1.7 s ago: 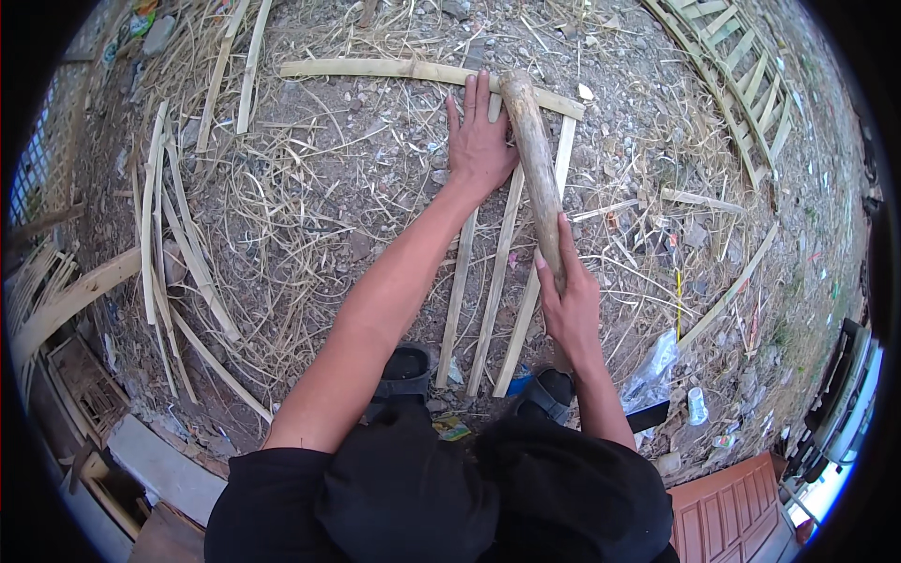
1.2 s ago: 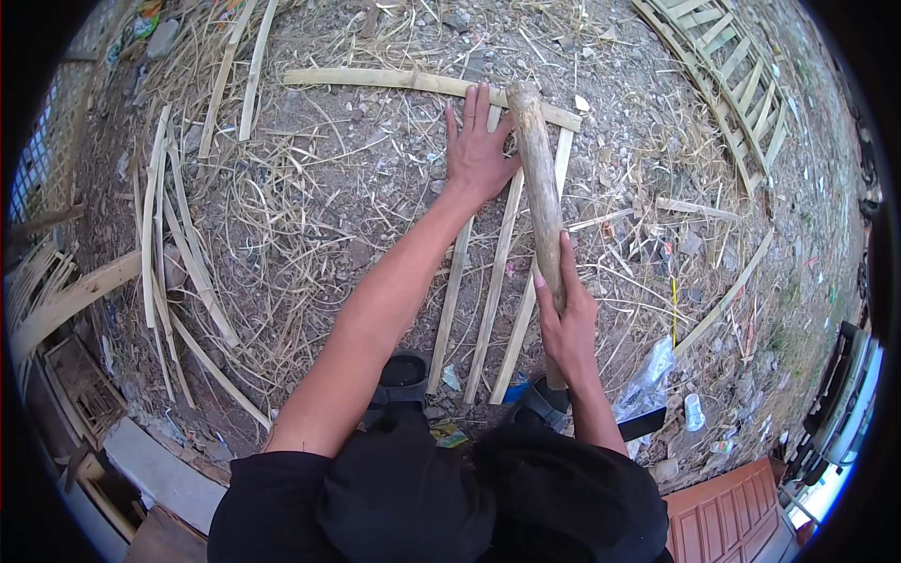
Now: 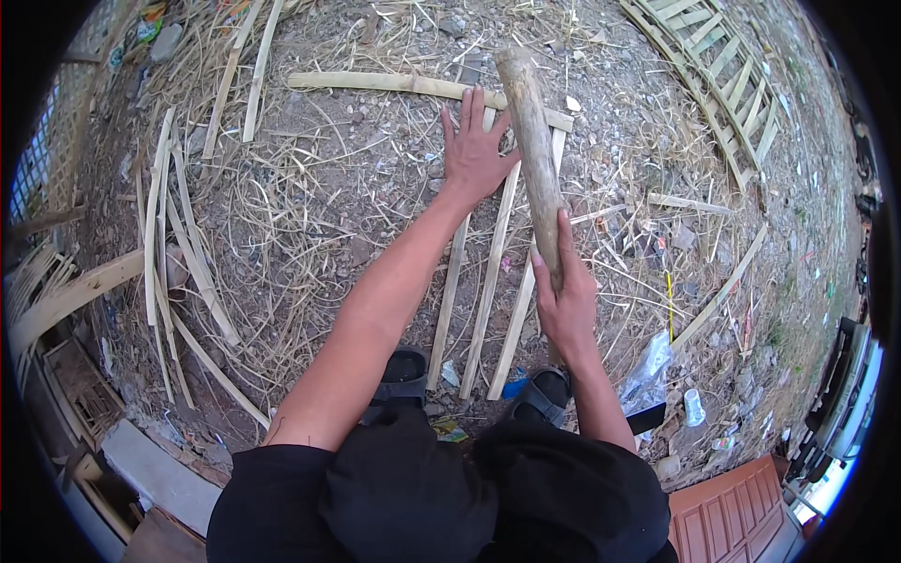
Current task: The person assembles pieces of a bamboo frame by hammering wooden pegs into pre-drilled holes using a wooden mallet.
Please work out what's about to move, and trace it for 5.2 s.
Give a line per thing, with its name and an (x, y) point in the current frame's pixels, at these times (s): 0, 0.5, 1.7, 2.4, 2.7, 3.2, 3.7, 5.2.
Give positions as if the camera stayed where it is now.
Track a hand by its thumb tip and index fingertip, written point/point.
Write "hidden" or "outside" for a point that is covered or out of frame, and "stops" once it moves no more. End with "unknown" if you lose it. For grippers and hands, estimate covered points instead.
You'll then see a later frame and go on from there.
thick wooden stick mallet: (541, 183) (527, 198) (533, 217) (537, 211) (543, 220) (550, 238) (547, 240) (559, 244)
left hand: (523, 150)/(510, 105) (514, 148)/(503, 103) (516, 149)/(506, 110) (517, 152)/(504, 109) (519, 155)/(507, 109) (510, 117)/(487, 85) (503, 116)/(493, 90) (491, 136)/(479, 114)
right hand: (538, 255)/(569, 207) (527, 261)/(550, 213) (530, 282)/(556, 238) (533, 272)/(559, 225) (538, 283)/(565, 238) (544, 302)/(573, 261) (541, 305)/(569, 261) (547, 303)/(577, 265)

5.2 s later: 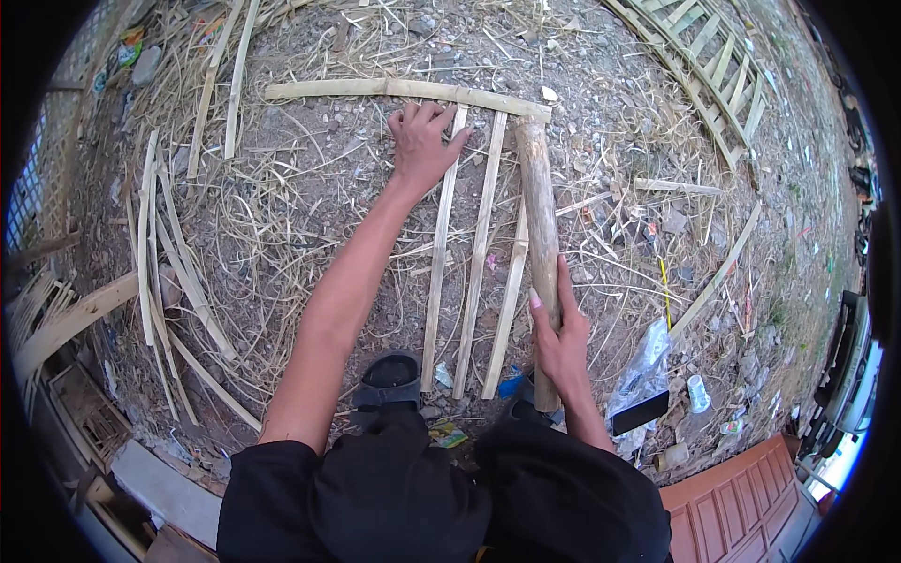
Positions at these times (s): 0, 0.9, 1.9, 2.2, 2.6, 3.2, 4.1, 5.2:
thick wooden stick mallet: (542, 236) (556, 266) (549, 270) (547, 269) (543, 258) (516, 210) (522, 197) (522, 212)
left hand: (467, 133)/(453, 112) (465, 127)/(454, 105) (465, 126)/(455, 104) (465, 125)/(455, 103) (484, 131)/(476, 97) (486, 139)/(474, 102) stops
right hand: (534, 298)/(563, 257) (544, 319)/(579, 277) (539, 327)/(571, 284) (537, 328)/(569, 285) (537, 319)/(568, 273) (519, 269)/(542, 220) (529, 257)/(546, 207) (520, 266)/(544, 218)

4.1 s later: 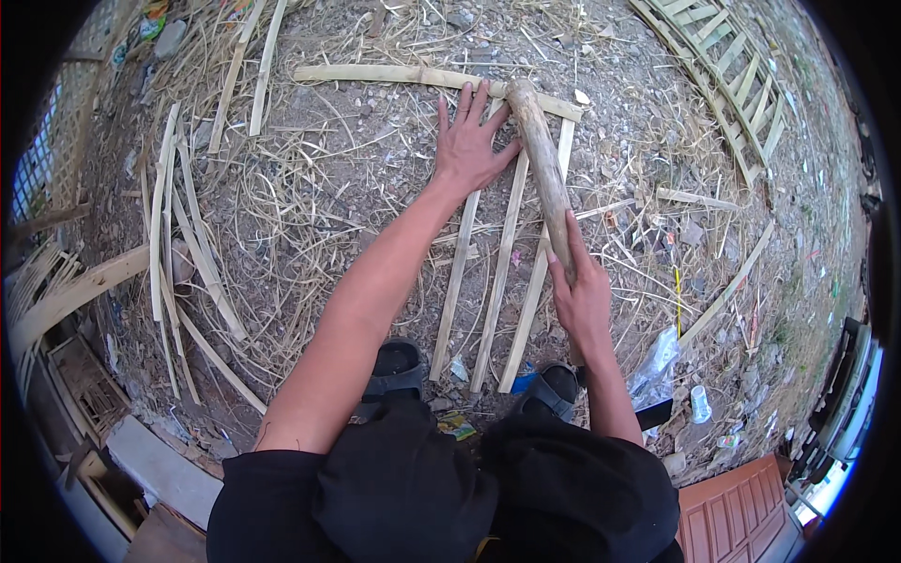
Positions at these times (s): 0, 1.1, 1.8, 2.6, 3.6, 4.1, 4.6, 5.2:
thick wooden stick mallet: (552, 197) (551, 211) (560, 226) (555, 235) (555, 236) (556, 234) (561, 213) (545, 169)
left hand: (523, 142)/(509, 99) (521, 143)/(506, 98) (519, 132)/(506, 93) (504, 97)/(503, 68) (508, 109)/(506, 87) (509, 106)/(507, 72) (528, 146)/(517, 99) (524, 143)/(514, 99)
right hand: (553, 256)/(574, 209) (546, 265)/(573, 219) (554, 283)/(582, 239) (549, 297)/(576, 255) (548, 299)/(574, 258) (549, 298)/(577, 254) (552, 276)/(583, 229) (530, 236)/(565, 187)

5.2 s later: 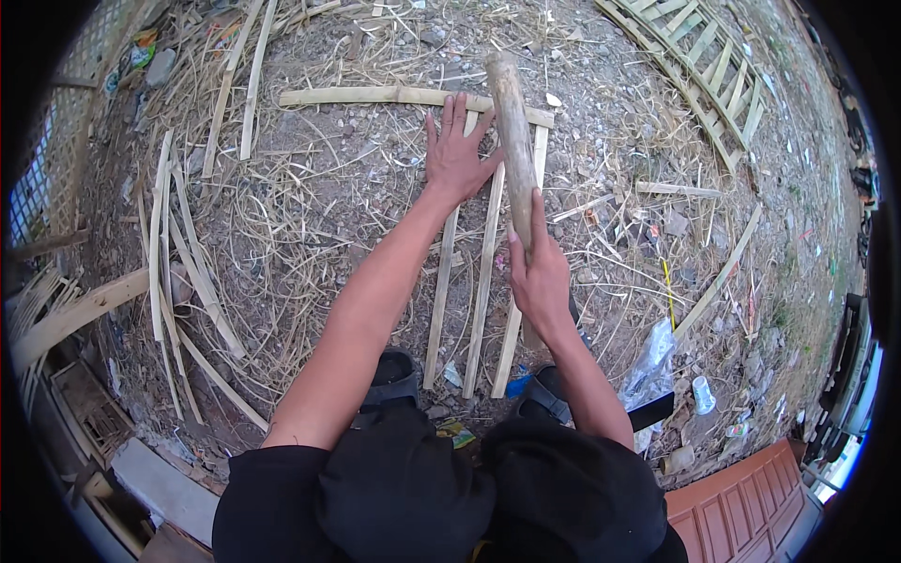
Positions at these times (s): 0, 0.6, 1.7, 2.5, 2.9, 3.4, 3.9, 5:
thick wooden stick mallet: (520, 172) (508, 215) (535, 179) (525, 163) (573, 218) (573, 248) (599, 245) (585, 253)
left hand: (501, 150)/(489, 109) (495, 152)/(484, 112) (505, 151)/(489, 109) (505, 155)/(489, 112) (493, 130)/(474, 99) (477, 112)/(467, 92) (482, 108)/(468, 85) (480, 115)/(469, 88)
right hand: (510, 239)/(540, 188) (506, 279)/(530, 231) (521, 262)/(555, 211) (513, 237)/(542, 190) (557, 290)/(596, 249) (556, 312)/(591, 275) (573, 309)/(600, 273) (446, 312)/(444, 292)

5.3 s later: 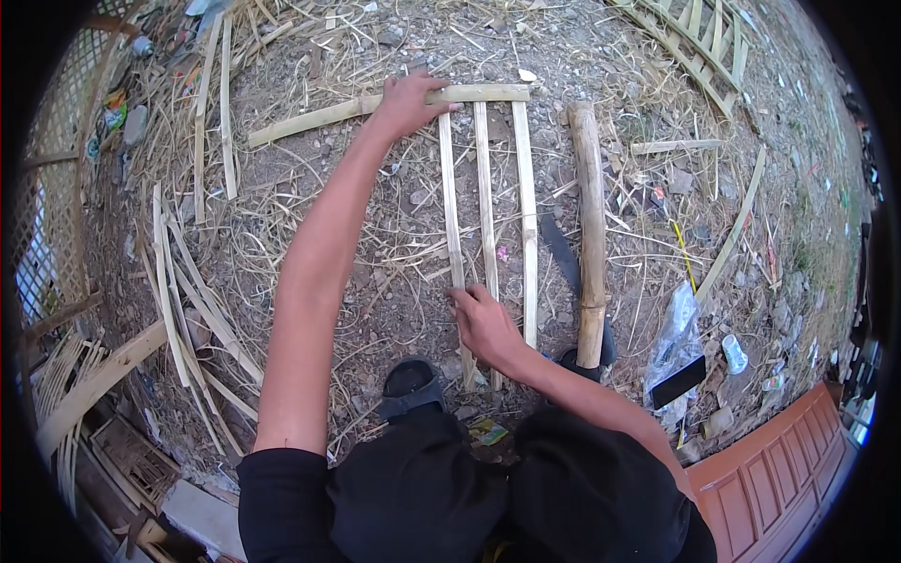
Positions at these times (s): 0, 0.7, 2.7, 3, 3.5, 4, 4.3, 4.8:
thick wooden stick mallet: (591, 229) (591, 229) (531, 188) (521, 153) (526, 182) (519, 189) (511, 181) (509, 182)
left hand: (461, 110)/(447, 86) (492, 145)/(470, 95) stops
right hand: (460, 311)/(454, 291) (590, 273)/(617, 251) (551, 265)/(566, 208) (540, 225)/(553, 168) (550, 254)/(559, 197) (537, 259)/(549, 205) (532, 252)/(547, 198) (520, 256)/(539, 197)

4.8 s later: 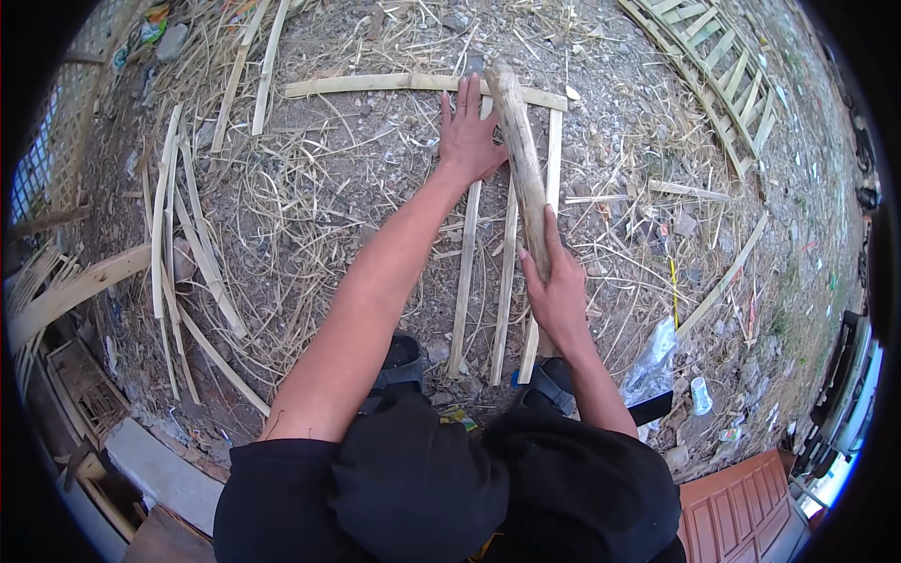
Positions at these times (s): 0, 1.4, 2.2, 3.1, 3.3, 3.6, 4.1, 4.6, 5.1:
thick wooden stick mallet: (529, 183) (537, 158) (545, 149) (537, 216) (516, 204) (521, 170) (521, 165) (539, 141) (519, 160)
bamboo frame with long crosspiece: (427, 82) (427, 82) (427, 82) (408, 91) (406, 91) (411, 98) (403, 102) stops
left hand: (513, 143)/(499, 97) (514, 141)/(501, 93) (515, 141)/(501, 95) (456, 95)/(455, 79) (449, 98)/(450, 77) (459, 110)/(462, 89) (449, 122)/(456, 94) (442, 114)/(442, 88) (440, 115)/(442, 84)
right hand: (524, 254)/(554, 203) (529, 240)/(562, 191) (539, 229)/(569, 181) (527, 284)/(563, 242) (514, 271)/(543, 223) (511, 241)/(541, 192) (508, 251)/(538, 201) (513, 258)/(556, 210) (512, 253)/(539, 206)

